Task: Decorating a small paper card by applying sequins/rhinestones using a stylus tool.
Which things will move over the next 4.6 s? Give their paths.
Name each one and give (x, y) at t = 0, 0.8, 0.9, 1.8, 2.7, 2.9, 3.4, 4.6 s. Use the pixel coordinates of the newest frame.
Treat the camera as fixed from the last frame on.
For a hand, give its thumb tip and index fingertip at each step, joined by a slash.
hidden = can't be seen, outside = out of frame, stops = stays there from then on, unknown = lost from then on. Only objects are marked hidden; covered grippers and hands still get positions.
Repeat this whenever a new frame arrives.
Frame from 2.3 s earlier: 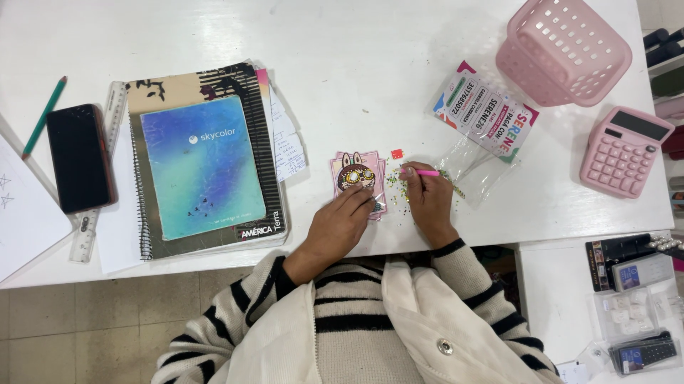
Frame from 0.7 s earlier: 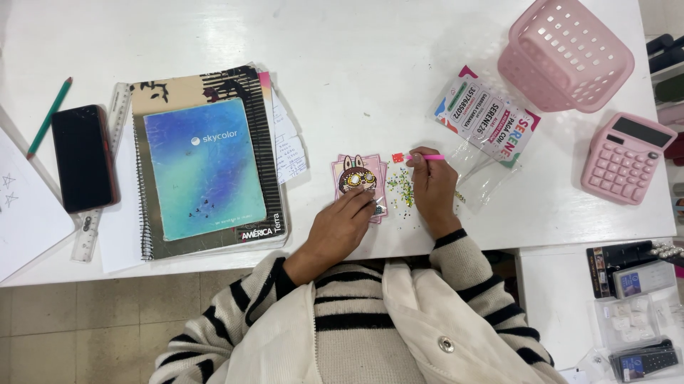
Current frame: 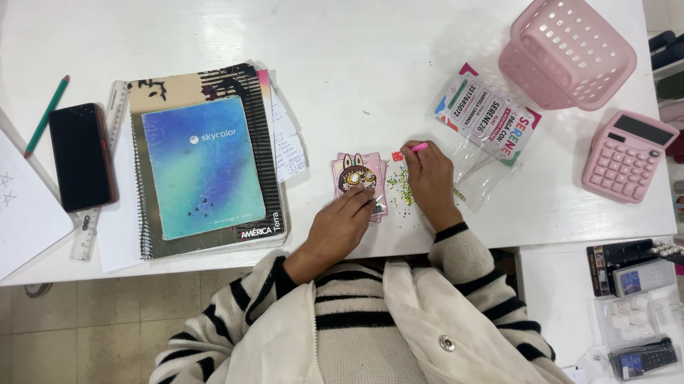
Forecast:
pink stylus pen: (416, 148) (415, 144) (415, 144) (430, 146) (434, 181) (434, 179) (426, 181) (437, 203)
right hand: (405, 149)/(406, 148) (404, 146)/(405, 149) (403, 146)/(405, 149) (417, 147)/(417, 150) (421, 176)/(418, 178) (423, 174)/(418, 175) (414, 176)/(412, 178) (430, 199)/(424, 206)

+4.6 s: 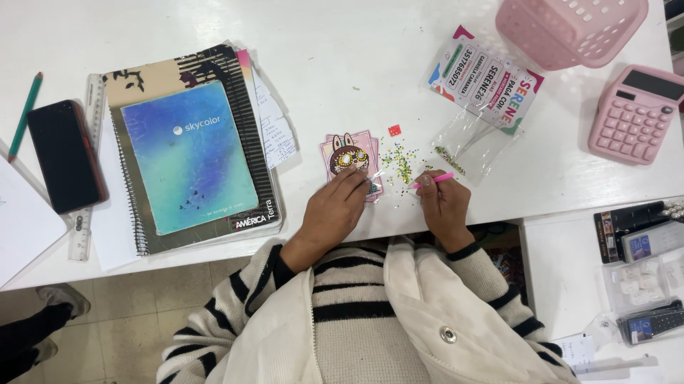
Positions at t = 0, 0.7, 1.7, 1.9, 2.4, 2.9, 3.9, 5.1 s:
pink stylus pen: (434, 180) (439, 176) (411, 146) (382, 136) (364, 137) (363, 137) (381, 131) (434, 120)
right hand: (426, 176)/(420, 184) (430, 171)/(426, 172) (398, 144)/(388, 145) (366, 135)/(363, 136) (350, 138)/(349, 138) (348, 139)/(349, 138) (365, 131)/(363, 134) (445, 113)/(424, 119)

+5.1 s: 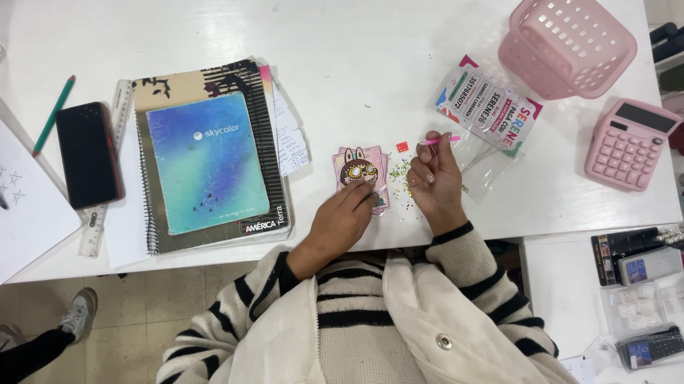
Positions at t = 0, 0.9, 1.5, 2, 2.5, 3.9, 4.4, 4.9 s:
pink stylus pen: (440, 141) (446, 140) (447, 136) (449, 164) (434, 169) (433, 162) (368, 152) (366, 155)
right hand: (451, 135)/(432, 140) (447, 138)/(426, 145) (448, 131)/(429, 140) (436, 161)/(429, 163) (419, 165)/(416, 167) (419, 159)/(411, 159) (353, 154)/(352, 155) (350, 156)/(351, 158)

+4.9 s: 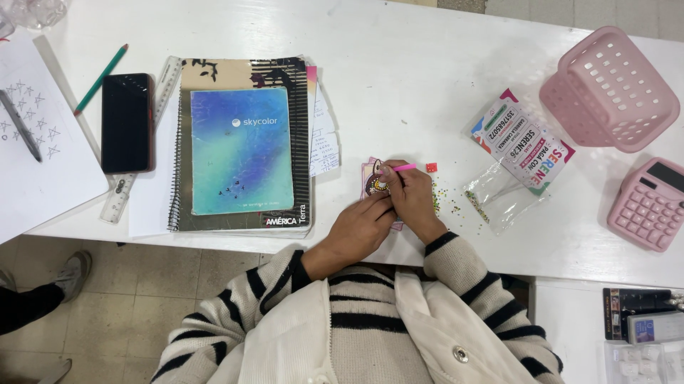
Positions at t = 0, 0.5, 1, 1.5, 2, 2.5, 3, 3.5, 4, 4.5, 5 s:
pink stylus pen: (400, 169) (399, 170) (491, 189) (458, 196) (456, 196) (457, 197) (447, 184) (405, 160) (402, 161) (403, 161) (397, 163)
right hand: (384, 167)/(383, 169) (382, 168)/(384, 167) (483, 184)/(468, 187) (447, 190)/(442, 191) (444, 190)/(441, 192) (446, 191)/(443, 192) (434, 179)/(428, 179) (390, 161)/(388, 163) (388, 161)/(386, 162) (388, 161)/(387, 162) (383, 164)/(384, 163)

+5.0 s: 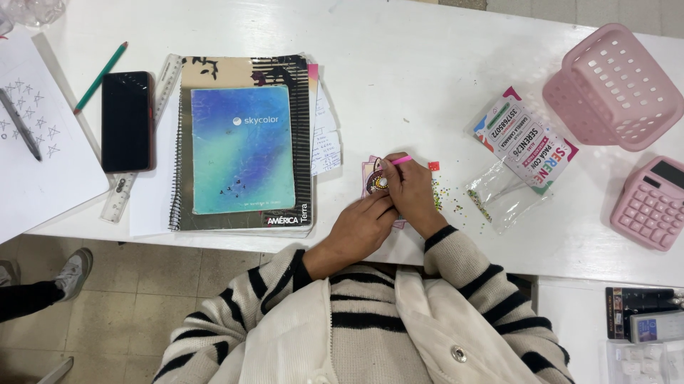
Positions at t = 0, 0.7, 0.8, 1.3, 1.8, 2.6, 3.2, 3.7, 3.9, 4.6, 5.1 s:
pink stylus pen: (399, 161) (402, 160) (402, 161) (450, 169) (469, 196) (478, 215) (454, 223) (479, 221) (479, 217) (408, 165) (405, 168)
right hand: (384, 162)/(385, 161) (387, 159)/(389, 161) (385, 161)/(387, 162) (439, 163)/(435, 164) (463, 191)/(454, 177) (475, 209)/(460, 210) (447, 216)/(442, 224) (474, 213)/(458, 218) (476, 210)/(459, 213) (392, 162)/(392, 167) (389, 164)/(389, 167)

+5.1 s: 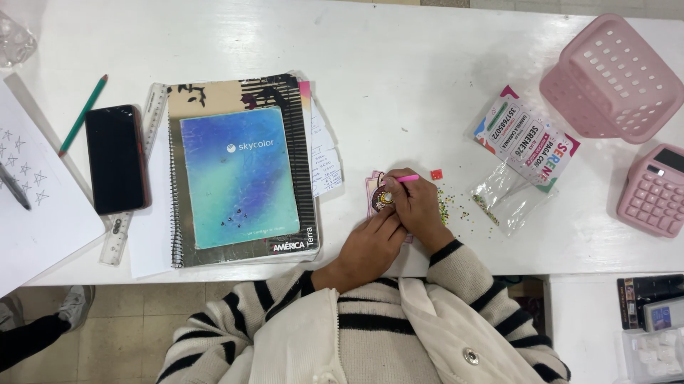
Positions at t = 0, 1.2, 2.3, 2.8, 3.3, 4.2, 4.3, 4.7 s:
pink stylus pen: (404, 179) (490, 191) (453, 206) (458, 200) (410, 183) (405, 188) (404, 189) (474, 190)
right hand: (388, 178)/(388, 179) (490, 186)/(467, 188) (438, 200)/(437, 200) (447, 193)/(439, 195) (396, 181)/(394, 179) (388, 184)/(387, 182) (389, 186)/(387, 182) (472, 185)/(456, 185)

